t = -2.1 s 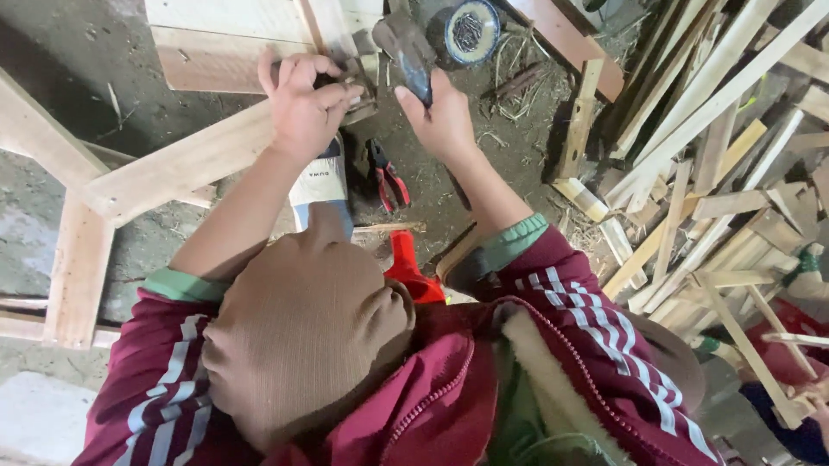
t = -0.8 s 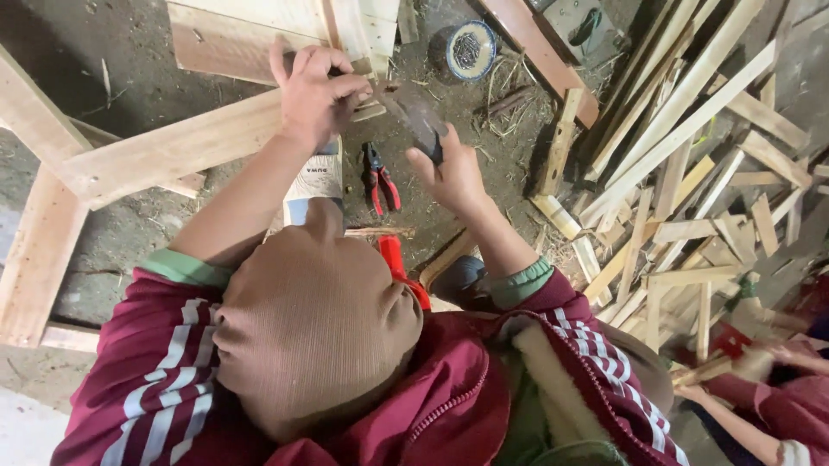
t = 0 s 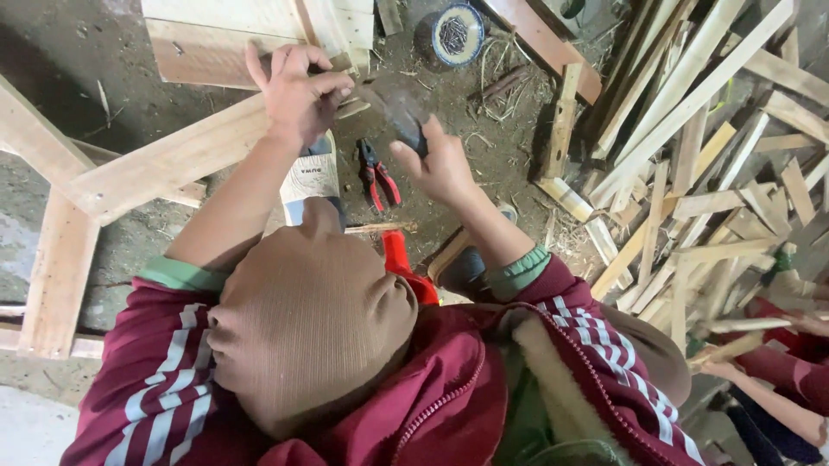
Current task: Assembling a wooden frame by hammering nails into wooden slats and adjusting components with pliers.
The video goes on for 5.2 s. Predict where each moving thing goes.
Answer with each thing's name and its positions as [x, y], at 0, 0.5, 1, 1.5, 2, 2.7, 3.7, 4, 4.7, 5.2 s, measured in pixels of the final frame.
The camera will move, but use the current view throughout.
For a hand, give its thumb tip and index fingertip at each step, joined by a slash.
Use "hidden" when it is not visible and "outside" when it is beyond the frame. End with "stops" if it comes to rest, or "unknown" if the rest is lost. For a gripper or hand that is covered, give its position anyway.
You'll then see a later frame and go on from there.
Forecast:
claw hammer with black handle: [414, 136] [400, 138] [443, 135] [423, 169] [416, 161] [386, 112] [417, 173] [419, 173] [410, 186] [410, 186]
U-shaped wooden slat frame: [207, 151] [199, 144] [211, 146] [228, 119] [229, 114] [221, 125] [228, 128] [217, 128] [210, 146] [220, 141]
left hand: [338, 87]/[348, 84] [336, 97]/[350, 79] [346, 87]/[345, 81] [343, 91]/[339, 58] [342, 107]/[347, 64] [344, 110]/[340, 64] [341, 115]/[347, 72] [344, 113]/[344, 69] [25, 179]/outside [23, 189]/[68, 187]
right hand: [401, 146]/[410, 126] [395, 152]/[409, 129] [428, 142]/[438, 130] [419, 168]/[433, 149] [413, 154]/[424, 135] [372, 105]/[380, 81] [412, 167]/[426, 150] [416, 156]/[440, 133] [345, 97]/[333, 64] [356, 93]/[346, 59]

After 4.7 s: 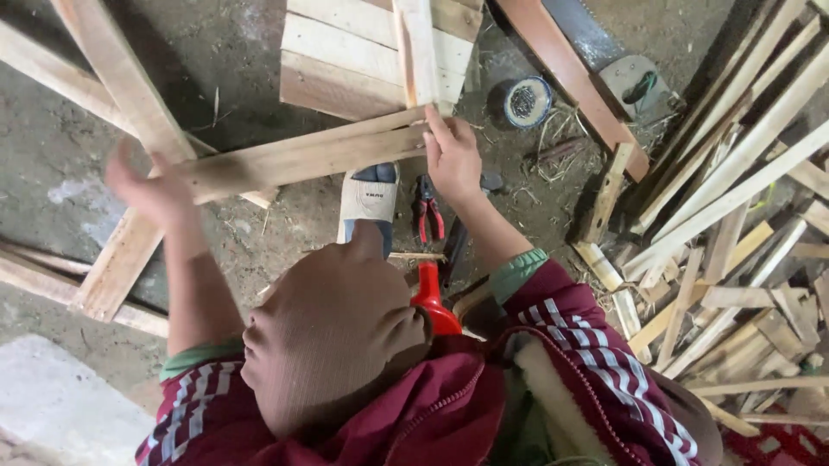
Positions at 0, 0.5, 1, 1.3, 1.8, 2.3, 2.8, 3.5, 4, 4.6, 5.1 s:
claw hammer with black handle: [461, 228] [461, 228] [461, 228] [461, 228] [461, 228] [461, 228] [461, 228] [461, 228] [461, 228] [470, 209] [467, 210]
U-shaped wooden slat frame: [308, 155] [312, 152] [305, 148] [308, 150] [318, 154] [319, 152] [321, 152] [359, 150] [343, 149] stops
left hand: [155, 152]/[128, 140] [148, 159]/[177, 164] [141, 153]/[168, 143] [142, 157]/[171, 151] [154, 152]/[181, 149] [151, 159]/[176, 156] [161, 152]/[182, 135] [241, 127]/[239, 115] [424, 157]/[438, 135] [419, 147]/[434, 128] [414, 146]/[433, 132]
right hand: [429, 137]/[427, 108] [439, 135]/[438, 105] [441, 134]/[441, 106] [446, 134]/[448, 106] [451, 141]/[454, 114] [448, 139]/[457, 129] [449, 142]/[451, 137] [453, 142]/[454, 140] [448, 139]/[449, 137] [475, 197]/[491, 199] [464, 213]/[481, 204]

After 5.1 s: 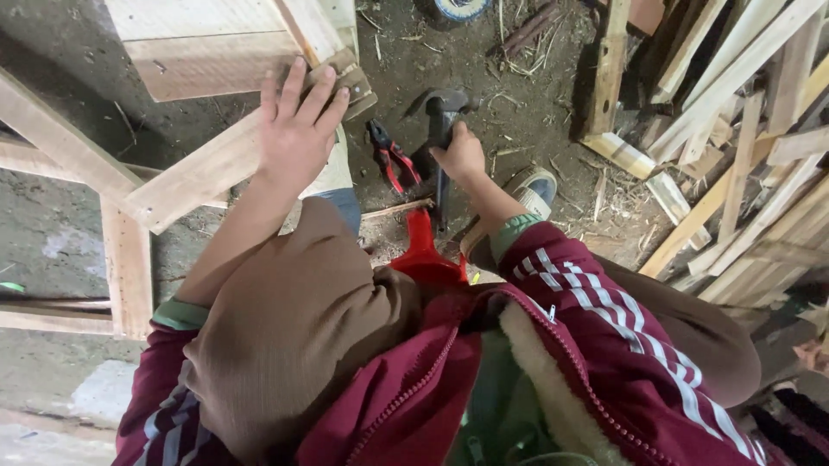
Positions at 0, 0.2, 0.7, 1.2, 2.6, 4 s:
claw hammer with black handle: [444, 145] [448, 144] [461, 125] [425, 113] [419, 109] [432, 99]
U-shaped wooden slat frame: [244, 150] [238, 150] [240, 155] [233, 161] [235, 161] [239, 169]
right hand: [438, 153]/[454, 136] [448, 151]/[454, 137] [441, 123]/[443, 117] [402, 125]/[421, 99] [398, 121]/[394, 102] [420, 113]/[434, 75]

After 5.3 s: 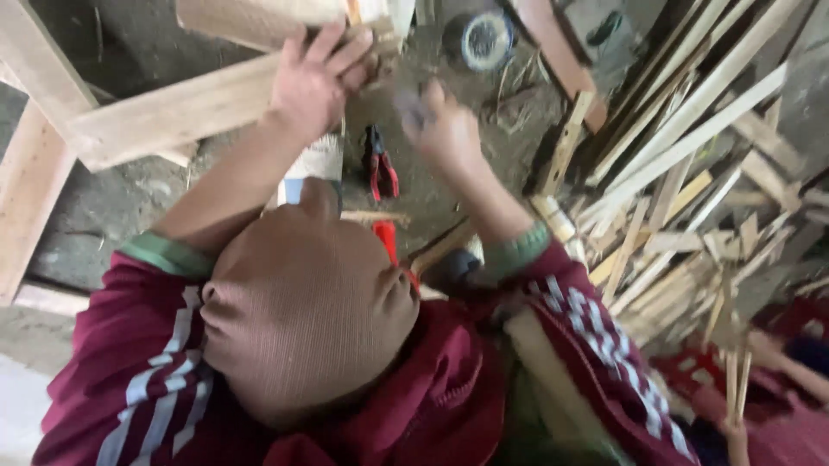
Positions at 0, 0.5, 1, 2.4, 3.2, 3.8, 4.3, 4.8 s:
claw hammer with black handle: [420, 114] [424, 177] [417, 194] [400, 168] [423, 129] [412, 119] [434, 97] [412, 127]
U-shaped wooden slat frame: [227, 98] [238, 101] [234, 103] [247, 97] [230, 106] [221, 111] stops
left hand: [346, 87]/[369, 55] [358, 75]/[366, 56] [371, 70]/[372, 59] [352, 79]/[365, 59] [347, 87]/[364, 61] [353, 89]/[365, 64] [347, 91]/[359, 67] [345, 98]/[361, 74]
right hand: [408, 113]/[431, 92] [413, 164]/[429, 148] [379, 98]/[404, 63] [390, 178]/[408, 159] [415, 132]/[435, 108] [400, 120]/[433, 94] [417, 108]/[423, 80] [403, 135]/[424, 115]

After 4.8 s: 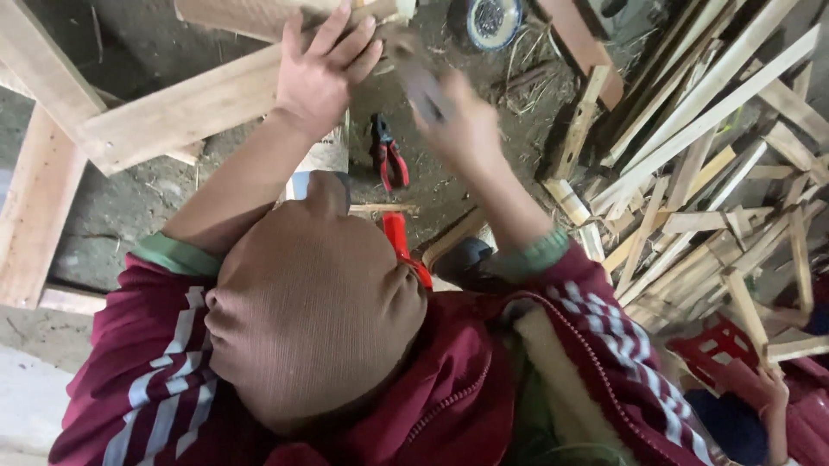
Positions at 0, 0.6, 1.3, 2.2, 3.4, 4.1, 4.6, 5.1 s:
claw hammer with black handle: [433, 98] [479, 104] [428, 174] stops
U-shaped wooden slat frame: [231, 95] [233, 83] [256, 79] [276, 77] [262, 91] [260, 96] stops
left hand: [359, 69]/[375, 42] [361, 53]/[370, 32] [349, 60]/[374, 9] [352, 84]/[377, 23] [359, 89]/[379, 56] [359, 97]/[382, 63] [354, 103]/[381, 56] [354, 99]/[383, 56]
right hand: [422, 107]/[444, 85] [454, 104]/[470, 90] [416, 115]/[427, 96] [409, 83]/[403, 47] [408, 97]/[400, 64] [409, 106]/[400, 72] [410, 110]/[398, 80] [447, 82]/[389, 80]

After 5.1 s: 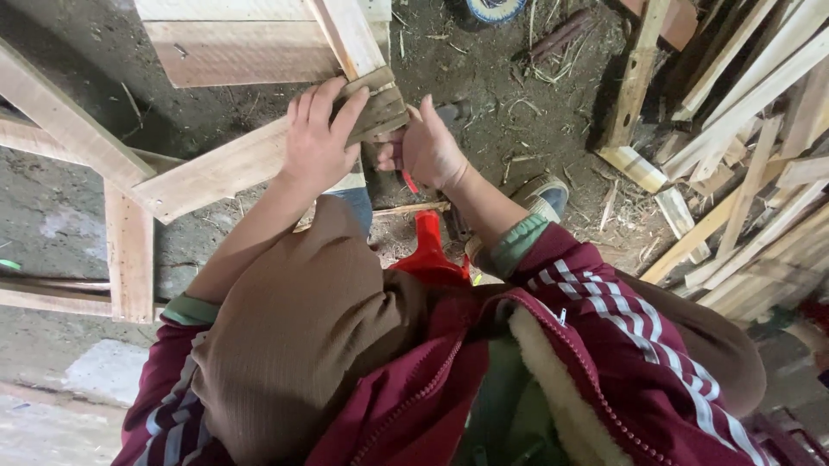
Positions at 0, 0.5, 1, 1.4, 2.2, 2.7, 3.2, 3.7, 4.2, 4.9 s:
U-shaped wooden slat frame: [264, 155] [268, 160] [274, 163] [282, 166] [304, 184] [371, 174] [405, 183] [401, 180] [389, 169] [399, 169]
left hand: [350, 132]/[362, 88] [149, 126]/[114, 107] [129, 158]/[80, 169] [142, 145]/[88, 159] [125, 145]/[58, 150] [215, 84]/[132, 54] [296, 103]/[234, 64] [291, 94]/[225, 48] [251, 97]/[234, 90] [265, 132]/[276, 128]
right hand: [433, 95]/[381, 105] [396, 62]/[395, 59] [361, 48]/[371, 19] [335, 49]/outside [405, 71]/[439, 20] [512, 96]/[554, 63] [531, 123]/[562, 102] [514, 119]/[549, 101] [514, 116]/[545, 92] [514, 116]/[546, 93]

